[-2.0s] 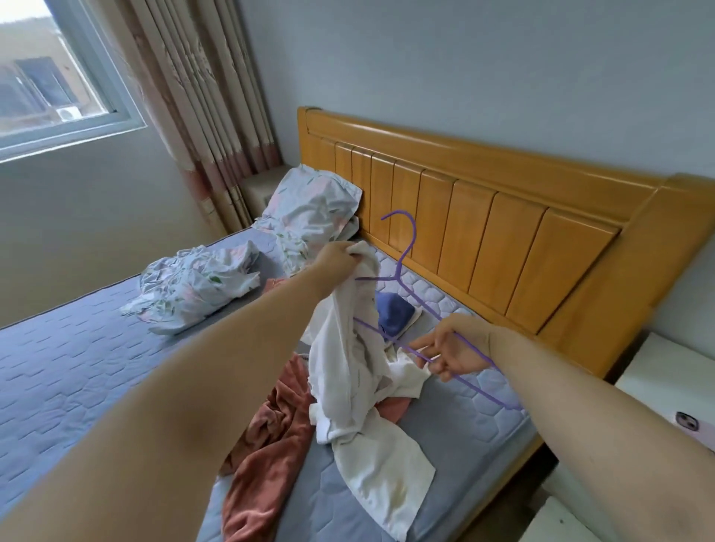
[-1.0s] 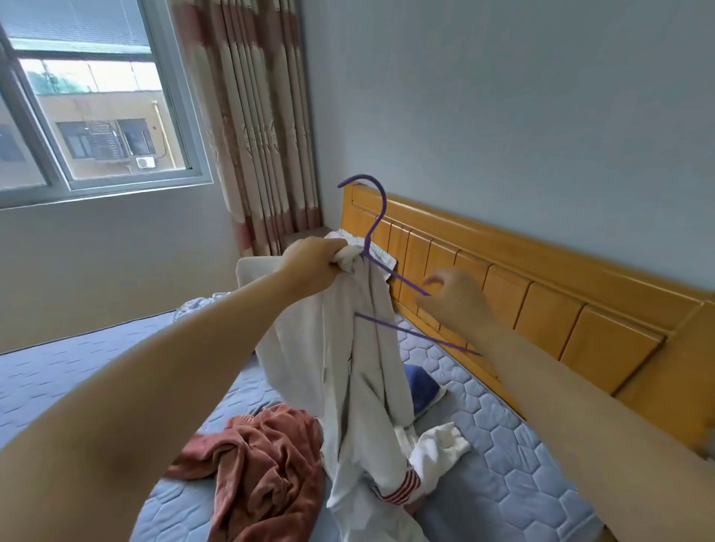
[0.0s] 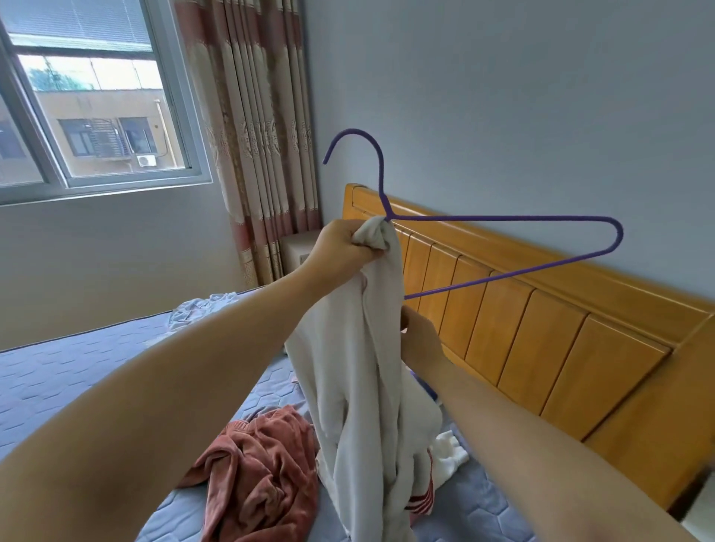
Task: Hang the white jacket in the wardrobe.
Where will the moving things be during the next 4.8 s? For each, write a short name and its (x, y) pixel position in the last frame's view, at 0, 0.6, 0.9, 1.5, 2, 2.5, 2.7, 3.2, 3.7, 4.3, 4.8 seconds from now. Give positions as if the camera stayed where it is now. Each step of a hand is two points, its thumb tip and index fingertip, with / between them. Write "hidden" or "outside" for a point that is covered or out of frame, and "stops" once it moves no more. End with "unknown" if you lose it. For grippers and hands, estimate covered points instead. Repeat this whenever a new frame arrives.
white jacket with red stripes: (360, 380) (358, 386) (364, 392) (384, 417) (384, 423) (372, 419) (379, 419) (402, 415) (419, 391) (430, 358) (465, 369)
purple clothes hanger: (393, 219) (392, 221) (366, 242) (345, 293) (367, 305) (364, 300) (371, 310) (391, 289) (404, 256) (436, 222) (468, 252)
left hand: (378, 249)/(382, 245) (379, 250)/(384, 244) (353, 273)/(362, 270) (317, 310)/(318, 308) (328, 317)/(332, 318) (328, 312)/(332, 312) (333, 317)/(337, 318) (359, 313)/(360, 317) (371, 274)/(370, 279) (372, 258)/(380, 257) (404, 274)/(388, 270)
right hand: (390, 323)/(393, 328) (392, 347)/(390, 350) (445, 332)/(448, 340) (501, 314)/(499, 318) (469, 285)/(472, 293) (483, 302)/(485, 306) (487, 308)/(485, 311) (414, 269)/(411, 272) (429, 277)/(447, 292) (464, 243)/(495, 259) (493, 266)/(522, 283)

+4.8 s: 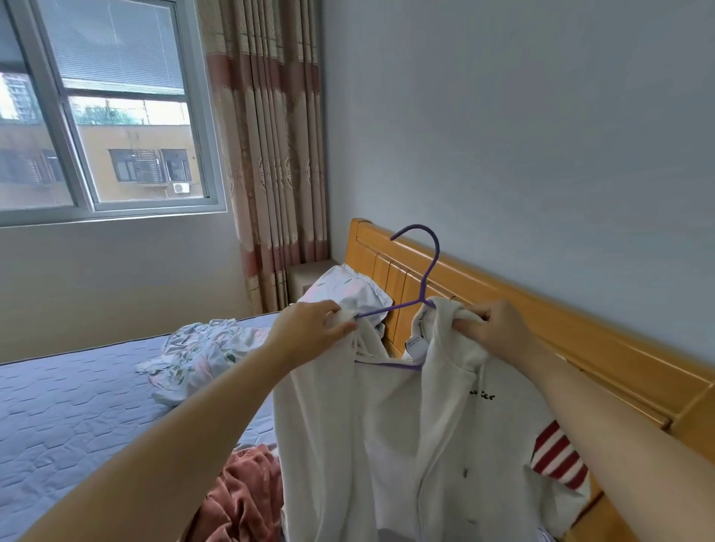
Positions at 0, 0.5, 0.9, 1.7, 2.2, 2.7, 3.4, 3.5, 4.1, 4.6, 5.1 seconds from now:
white jacket with red stripes: (408, 430) (397, 427) (377, 444) (385, 426) (370, 438) (374, 435) (372, 436) (377, 437) (395, 438) (385, 438) (385, 430)
purple clothes hanger: (421, 301) (416, 307) (396, 309) (390, 298) (370, 279) (362, 277) (397, 309) (393, 305) (390, 274) (396, 294) (372, 281)
left hand: (353, 320)/(341, 314) (375, 265)/(379, 247) (367, 314)/(347, 338) (352, 325)/(336, 333) (335, 309)/(323, 318) (337, 300)/(327, 306) (364, 325)/(350, 329) (362, 323)/(349, 326) (367, 301)/(357, 306) (389, 317)/(379, 315) (364, 296)/(354, 304)
right hand: (446, 318)/(475, 338) (433, 333)/(437, 348) (420, 328)/(438, 348) (457, 257)/(444, 267) (442, 304)/(435, 302) (421, 297)/(431, 287) (427, 237)/(428, 243) (417, 224)/(411, 237) (423, 292)/(435, 298) (430, 307)/(443, 322) (416, 355)/(415, 361)

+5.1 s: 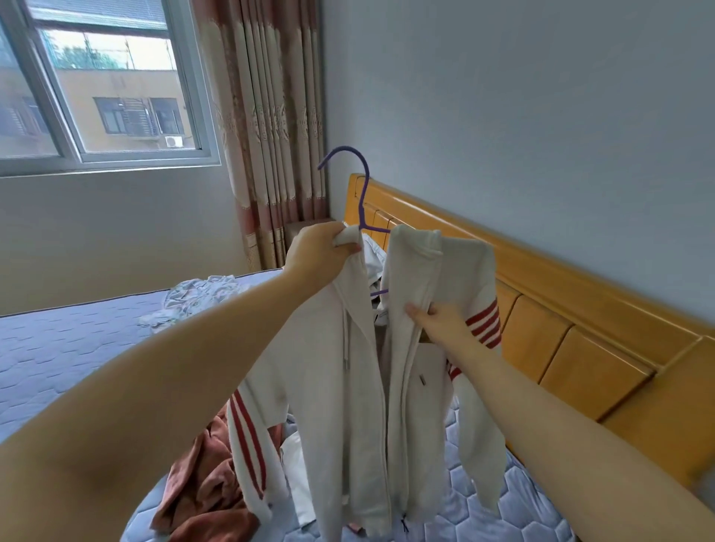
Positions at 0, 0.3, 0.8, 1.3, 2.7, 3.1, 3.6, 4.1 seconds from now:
white jacket with red stripes: (374, 374) (357, 361) (364, 358) (375, 382) outside hidden hidden hidden
purple clothes hanger: (364, 228) (351, 217) (356, 225) (384, 239) hidden hidden hidden hidden
left hand: (355, 244)/(345, 251) (345, 231)/(336, 238) (351, 242)/(343, 247) (372, 254)/(368, 252) (568, 452)/(480, 421) unknown
right hand: (408, 305)/(407, 311) (415, 321)/(416, 327) (442, 303)/(444, 317) (440, 273)/(445, 279) unknown

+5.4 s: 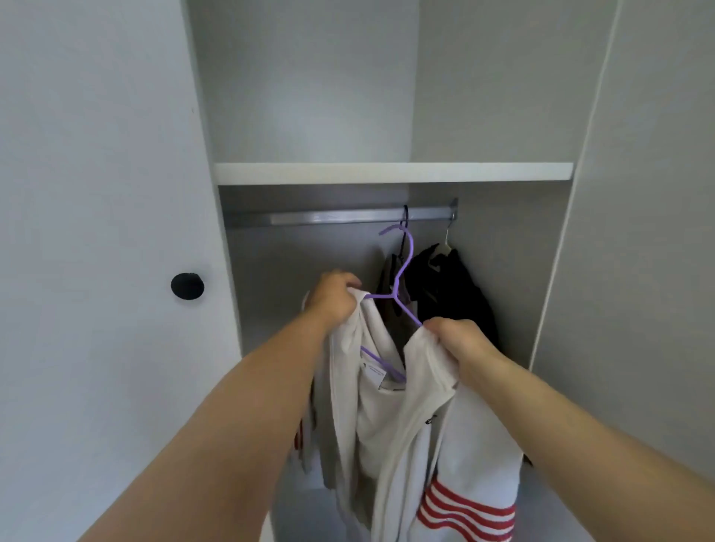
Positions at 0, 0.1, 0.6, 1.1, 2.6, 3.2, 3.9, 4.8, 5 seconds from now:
white jacket with red stripes: (408, 425) (400, 405) (358, 362) (362, 350) (388, 361) (389, 356) (392, 368) (390, 361) (387, 346)
purple clothes hanger: (394, 296) (383, 282) (357, 244) (351, 232) (366, 253) (364, 254) (367, 257) (370, 256) (372, 234)
left hand: (343, 295)/(356, 284) (337, 267)/(345, 248) (314, 216)/(318, 208) (315, 217)/(319, 208) (324, 264)/(310, 259) (345, 242)/(345, 246) (350, 278)/(356, 280) (364, 261)/(370, 260) (369, 256)/(377, 265)
right hand: (422, 325)/(421, 336) (406, 310)/(406, 321) (363, 269)/(354, 273) (360, 254)/(361, 259) (387, 285)/(387, 290) (388, 288)/(388, 291) (389, 289)/(389, 292) (397, 283)/(391, 287) (386, 238)/(384, 242)

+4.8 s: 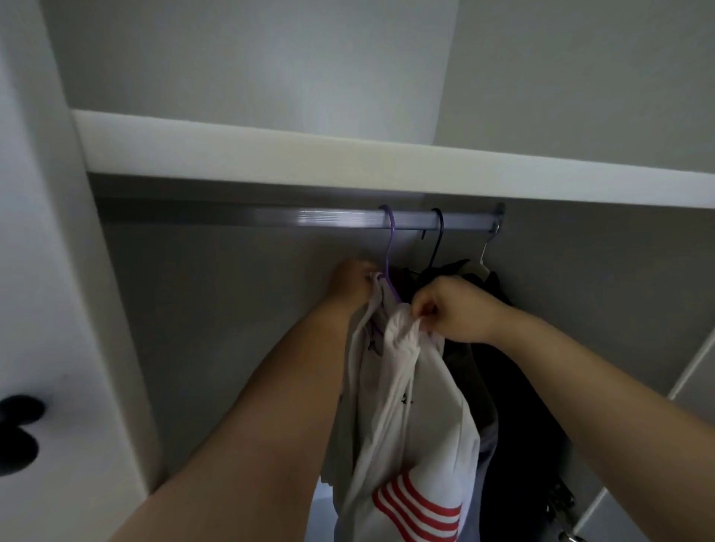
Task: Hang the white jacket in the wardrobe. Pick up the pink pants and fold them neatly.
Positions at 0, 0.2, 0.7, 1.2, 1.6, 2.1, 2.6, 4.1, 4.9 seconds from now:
white jacket with red stripes: (404, 425) (401, 402) (370, 414) (372, 408) (391, 418) (396, 430) (396, 486) hidden hidden
purple clothes hanger: (387, 277) (391, 247) (383, 278) (383, 270) (384, 277) (385, 277) (397, 283) hidden hidden
left hand: (373, 276)/(379, 274) (380, 270)/(390, 283) (383, 279)/(385, 280) (365, 280)/(376, 272) (361, 281)/(363, 288) (364, 293)/(364, 289) (352, 353)/(333, 319) unknown
right hand: (424, 320)/(415, 326) (412, 254)/(407, 258) (372, 314)/(376, 322) (382, 312)/(391, 314) (382, 322)/(412, 301) (393, 327)/(421, 303) (390, 376)/(414, 334) unknown

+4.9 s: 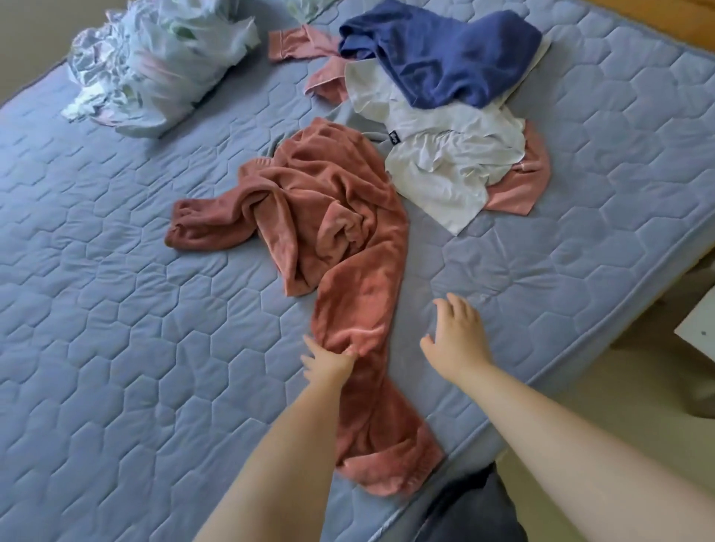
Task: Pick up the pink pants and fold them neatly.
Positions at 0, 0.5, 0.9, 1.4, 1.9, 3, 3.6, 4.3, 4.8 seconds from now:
pink fleece pants: (335, 251) (364, 209) (377, 219) (343, 225) (347, 291) (421, 323) (440, 313) (439, 303) (452, 316)
left hand: (355, 349)/(302, 337) (485, 301)/(492, 290) (424, 257)/(436, 213) (426, 265)/(438, 257) (462, 323)/(490, 331) (452, 268)/(451, 241) (443, 282)/(453, 260) (447, 286)/(442, 260) (446, 284)/(432, 278)
right hand: (427, 333)/(438, 297) (512, 304)/(526, 286) (482, 279)/(514, 246) (475, 320)/(485, 294) (513, 361)/(551, 342) (560, 358)/(593, 352) (484, 280)/(496, 294) (488, 255)/(504, 231) (525, 323)/(532, 315)

